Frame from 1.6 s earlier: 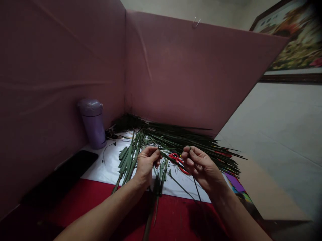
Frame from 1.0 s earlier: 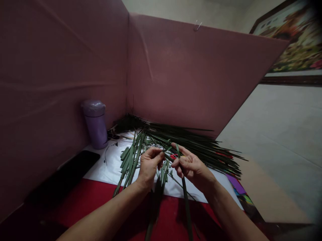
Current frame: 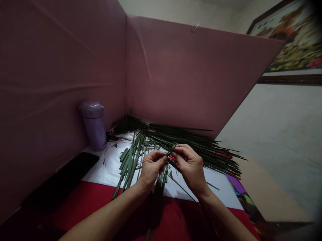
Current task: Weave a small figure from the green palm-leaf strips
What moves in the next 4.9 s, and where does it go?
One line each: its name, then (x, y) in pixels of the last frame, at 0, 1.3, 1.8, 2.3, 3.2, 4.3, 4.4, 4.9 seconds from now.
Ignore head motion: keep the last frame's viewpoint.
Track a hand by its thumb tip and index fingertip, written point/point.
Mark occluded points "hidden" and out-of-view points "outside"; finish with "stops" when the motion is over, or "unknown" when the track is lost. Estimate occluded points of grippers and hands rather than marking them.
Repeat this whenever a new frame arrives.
long woven palm-leaf strip: (170, 153) (170, 158) (167, 158) (166, 154) (164, 156) (170, 161) stops
left hand: (169, 157)/(167, 157) (168, 160)/(170, 160) (167, 160)/(171, 163) (164, 154)/(164, 155) (163, 153)/(161, 156) (172, 163)/(170, 165) (171, 164)/(170, 165) (168, 160)/(165, 163)
right hand: (175, 153)/(172, 152) (181, 156)/(175, 145) (174, 162)/(162, 154) (170, 160)/(170, 158) (181, 173)/(183, 176) (174, 163)/(171, 166) (174, 163)/(171, 167) (173, 165)/(173, 170)

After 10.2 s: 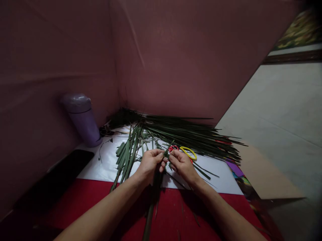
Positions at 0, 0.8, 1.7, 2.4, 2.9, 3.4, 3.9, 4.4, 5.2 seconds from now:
long woven palm-leaf strip: (167, 155) (174, 158) (167, 154) (167, 158) (167, 159) (166, 160) (164, 159) stops
left hand: (167, 153)/(166, 155) (174, 161)/(171, 156) (168, 154)/(169, 156) (168, 154)/(164, 160) (169, 154)/(166, 155) (167, 153)/(164, 157) (165, 152)/(161, 159) stops
right hand: (169, 155)/(171, 161) (171, 156)/(170, 155) (169, 157)/(169, 160) (170, 157)/(168, 164) (167, 159)/(167, 164) (165, 160)/(167, 167) (167, 162)/(166, 161) (164, 161)/(167, 168) (165, 160)/(167, 164)

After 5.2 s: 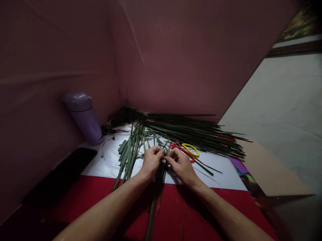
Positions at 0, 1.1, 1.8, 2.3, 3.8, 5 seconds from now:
long woven palm-leaf strip: (166, 154) (167, 154) (167, 154) (167, 155) (169, 152) (174, 154)
left hand: (166, 150)/(163, 155) (168, 152)/(165, 158) (169, 154)/(163, 159) (169, 156)/(163, 158) (169, 151)/(167, 156) (145, 134)/(145, 132)
right hand: (167, 157)/(169, 160) (168, 157)/(169, 163) (168, 157)/(170, 163) (168, 159)/(171, 165) (172, 153)/(173, 159) (176, 154)/(173, 154)

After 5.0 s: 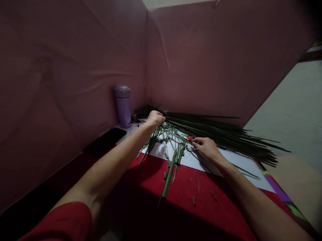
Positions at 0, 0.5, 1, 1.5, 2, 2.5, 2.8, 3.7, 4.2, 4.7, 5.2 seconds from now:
short folded palm-leaf piece: hidden hidden (145, 129) (146, 128) (183, 151) stops
short palm-leaf piece: hidden hidden hidden hidden (151, 134) hidden hidden (150, 126) (184, 135) (185, 140) (186, 141)
left hand: (166, 120)/(166, 119) (146, 134)/(148, 130) (145, 131)/(144, 130) (150, 126)/(151, 126) (184, 145)/(183, 150) (151, 134)/(150, 132) (151, 130)/(149, 130) (153, 122)/(152, 122) (185, 135)/(182, 137) (185, 141)/(183, 139) (188, 143)/(183, 142)
right hand: (192, 142)/(190, 143) (189, 145)/(186, 144) (187, 146)/(185, 145) (188, 143)/(187, 143) (185, 138)/(187, 145) (184, 140)/(186, 147) (184, 140)/(186, 147) (184, 141)/(184, 147) (185, 140)/(186, 146) (184, 140)/(184, 145) (185, 141)/(184, 142)

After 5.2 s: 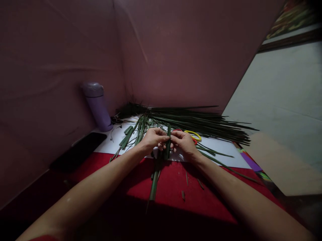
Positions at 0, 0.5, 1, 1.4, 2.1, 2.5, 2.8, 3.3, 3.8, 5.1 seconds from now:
short folded palm-leaf piece: (168, 146) (166, 144) (165, 143) (163, 141) (163, 139) (162, 138) (162, 135) (162, 134) (160, 135) (164, 134)
short palm-leaf piece: (169, 137) (166, 135) (162, 136) (159, 135) (158, 134) (157, 133) (156, 132) (157, 130) (156, 129) (164, 132)
left hand: (172, 138)/(167, 138) (169, 136)/(167, 138) (165, 134)/(162, 135) (164, 134)/(160, 135) (162, 132)/(159, 134) (162, 132)/(159, 134) (160, 128)/(157, 130) (160, 127)/(156, 129) (161, 128)/(158, 130) (167, 134)/(166, 135)
right hand: (168, 137)/(168, 138) (169, 136)/(166, 135) (168, 142)/(162, 140) (169, 143)/(162, 140) (166, 144)/(161, 143) (167, 142)/(163, 140) (168, 139)/(166, 136) (166, 140)/(166, 136) (164, 139)/(164, 144) (167, 138)/(165, 139)

